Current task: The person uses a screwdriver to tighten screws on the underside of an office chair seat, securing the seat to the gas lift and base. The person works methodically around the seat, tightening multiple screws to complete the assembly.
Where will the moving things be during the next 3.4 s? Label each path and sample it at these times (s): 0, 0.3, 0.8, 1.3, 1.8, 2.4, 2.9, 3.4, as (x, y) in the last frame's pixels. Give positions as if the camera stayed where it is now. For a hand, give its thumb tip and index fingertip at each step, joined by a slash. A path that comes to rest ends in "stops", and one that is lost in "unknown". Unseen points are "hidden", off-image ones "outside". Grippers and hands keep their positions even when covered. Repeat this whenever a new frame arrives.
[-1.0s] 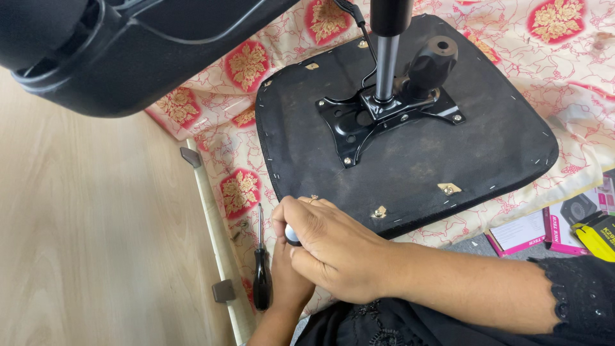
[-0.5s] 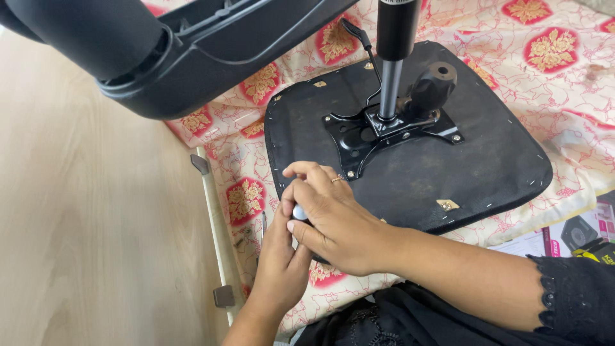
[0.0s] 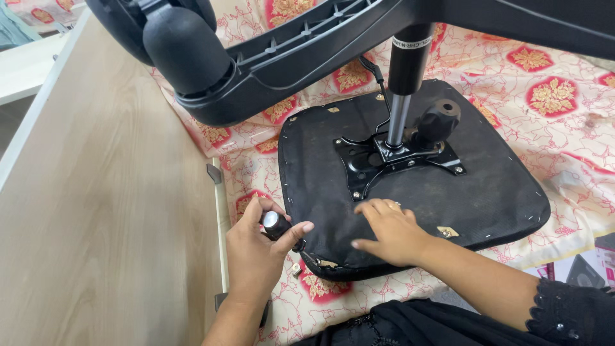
black screwdriver with silver end cap: (280, 228) (271, 236) (269, 240) (278, 242) (282, 227) (275, 241) (281, 242) (287, 230)
left hand: (309, 225)/(281, 220) (290, 214)/(268, 214) (277, 240)/(266, 228) (292, 233)/(279, 227) (296, 233)/(285, 215) (298, 232)/(282, 224) (309, 234)/(277, 241) (306, 243)/(299, 220)
right hand: (350, 245)/(354, 212) (376, 261)/(369, 218) stops

